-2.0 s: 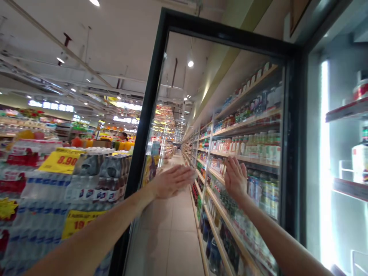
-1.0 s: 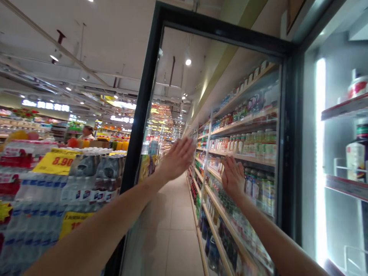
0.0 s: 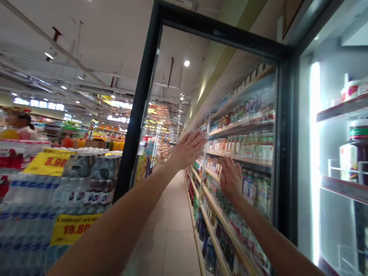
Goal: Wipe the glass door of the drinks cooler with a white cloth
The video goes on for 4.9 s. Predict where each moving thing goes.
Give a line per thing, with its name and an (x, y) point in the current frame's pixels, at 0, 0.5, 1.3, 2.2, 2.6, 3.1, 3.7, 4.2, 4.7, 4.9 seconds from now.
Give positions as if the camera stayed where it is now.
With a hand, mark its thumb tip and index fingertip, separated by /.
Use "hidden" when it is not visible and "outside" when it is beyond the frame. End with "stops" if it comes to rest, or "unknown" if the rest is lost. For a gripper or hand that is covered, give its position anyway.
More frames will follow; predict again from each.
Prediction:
white cloth: (201, 140) (204, 152) (228, 144) (262, 161) (262, 173) (239, 176) (229, 188) (255, 190) (254, 207) (213, 204)
left hand: (204, 158)/(210, 146) (205, 161)/(207, 146) (190, 170)/(184, 148) (197, 182)/(193, 162) (196, 181)/(193, 160) (193, 207)/(190, 183) (192, 207)/(189, 181) (192, 210)/(189, 181) (192, 210)/(189, 180) (191, 216)/(189, 188)
right hand: (223, 173)/(220, 160) (222, 170)/(222, 155) (224, 151)/(225, 139) (250, 164)/(256, 154) (245, 175)/(250, 165) (229, 185)/(232, 174) (227, 198)/(225, 186) (235, 196)/(239, 183) (241, 213)/(248, 200) (216, 217)/(212, 203)

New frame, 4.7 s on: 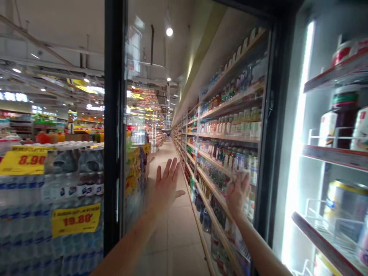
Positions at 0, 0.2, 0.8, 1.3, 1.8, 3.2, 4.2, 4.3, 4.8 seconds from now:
white cloth: (241, 179) (204, 181) (232, 179) (240, 187) (202, 186) (239, 152) (211, 150) (232, 144) (206, 148)
left hand: (185, 188)/(179, 162) (183, 194)/(179, 169) (182, 206)/(179, 179) (182, 205)/(179, 179) (181, 203)/(179, 177) (183, 205)/(178, 179) (172, 178)/(168, 154) stops
right hand: (229, 185)/(236, 173) (207, 192)/(203, 180) (219, 189)/(223, 176) (235, 194)/(238, 182) (209, 190)/(202, 180) (230, 163)/(232, 152) (206, 163)/(202, 153) (215, 156)/(216, 143) (209, 157)/(205, 145)

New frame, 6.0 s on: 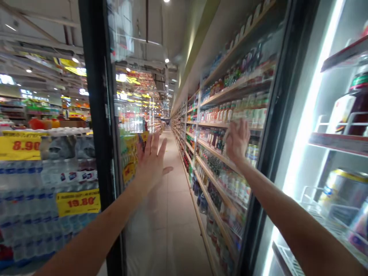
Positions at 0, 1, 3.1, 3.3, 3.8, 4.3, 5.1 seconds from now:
white cloth: (236, 129) (213, 101) (192, 122) (193, 124) (194, 130) (195, 135) (160, 114)
left hand: (171, 164)/(166, 139) (166, 147)/(161, 118) (192, 134)/(190, 116) (156, 111)/(144, 102) unknown
right hand: (232, 137)/(234, 126) (208, 116)/(202, 105) (199, 126)/(199, 112) (199, 133)/(200, 118) (198, 133)/(199, 118) (199, 133)/(198, 120) (205, 132)/(204, 118)

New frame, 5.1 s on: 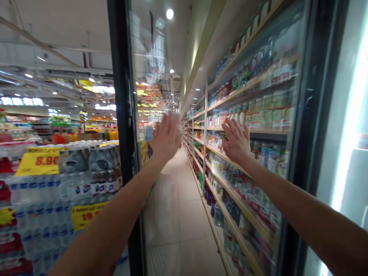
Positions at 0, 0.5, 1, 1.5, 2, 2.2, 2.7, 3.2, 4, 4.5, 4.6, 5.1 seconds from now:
white cloth: (173, 123) (184, 119) (180, 147) (177, 172) (161, 123) (207, 168) (203, 104) (201, 119) (179, 130) (197, 158) (170, 125) (157, 111)
right hand: (223, 139)/(222, 123) (227, 140)/(226, 124) (229, 140)/(227, 124) (229, 140)/(228, 124) (230, 140)/(227, 125) (231, 140)/(228, 124) (238, 137)/(240, 120) stops

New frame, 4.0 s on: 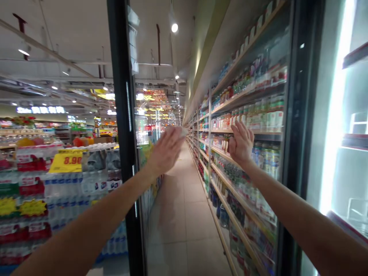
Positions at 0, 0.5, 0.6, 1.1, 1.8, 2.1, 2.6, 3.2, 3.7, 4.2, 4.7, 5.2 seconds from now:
white cloth: (179, 134) (194, 157) (173, 131) (162, 121) (171, 119) (199, 142) (187, 122) (188, 148) (205, 142) (206, 134) (186, 114) (251, 110)
left hand: (178, 150)/(185, 138) (181, 161)/(192, 151) (175, 149)/(182, 136) (171, 146)/(176, 132) (182, 142)/(189, 129) (193, 153)/(203, 145) (190, 145)/(197, 131) (182, 166)/(168, 139) (181, 163)/(174, 148) (181, 163)/(174, 147) (179, 164)/(172, 149) (179, 164)/(172, 149)
right hand: (231, 138)/(230, 126) (232, 139)/(232, 127) (232, 140)/(232, 127) (231, 139)/(231, 127) (231, 140)/(230, 126) (231, 139)/(230, 126) (231, 139)/(230, 125) (200, 146)/(196, 134) (211, 146)/(207, 135) (207, 139)/(205, 126) (189, 124)/(183, 115) (239, 119)/(240, 107)

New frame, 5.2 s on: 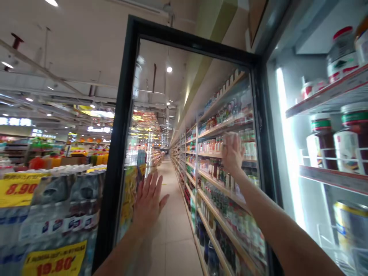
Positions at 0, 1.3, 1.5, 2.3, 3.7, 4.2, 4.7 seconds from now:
white cloth: (231, 142) (234, 187) (234, 196) (231, 199) (231, 197) (240, 191) (233, 191)
left hand: (166, 194)/(161, 178) (181, 215)/(177, 194) (181, 215)/(177, 194) (182, 215)/(178, 194) (183, 217)/(178, 195) stops
right hand: (222, 149)/(222, 139) (224, 199)/(223, 185) (230, 204)/(231, 190) (223, 209)/(223, 194) (221, 210)/(218, 195) (227, 202)/(229, 187) (226, 203)/(226, 189)

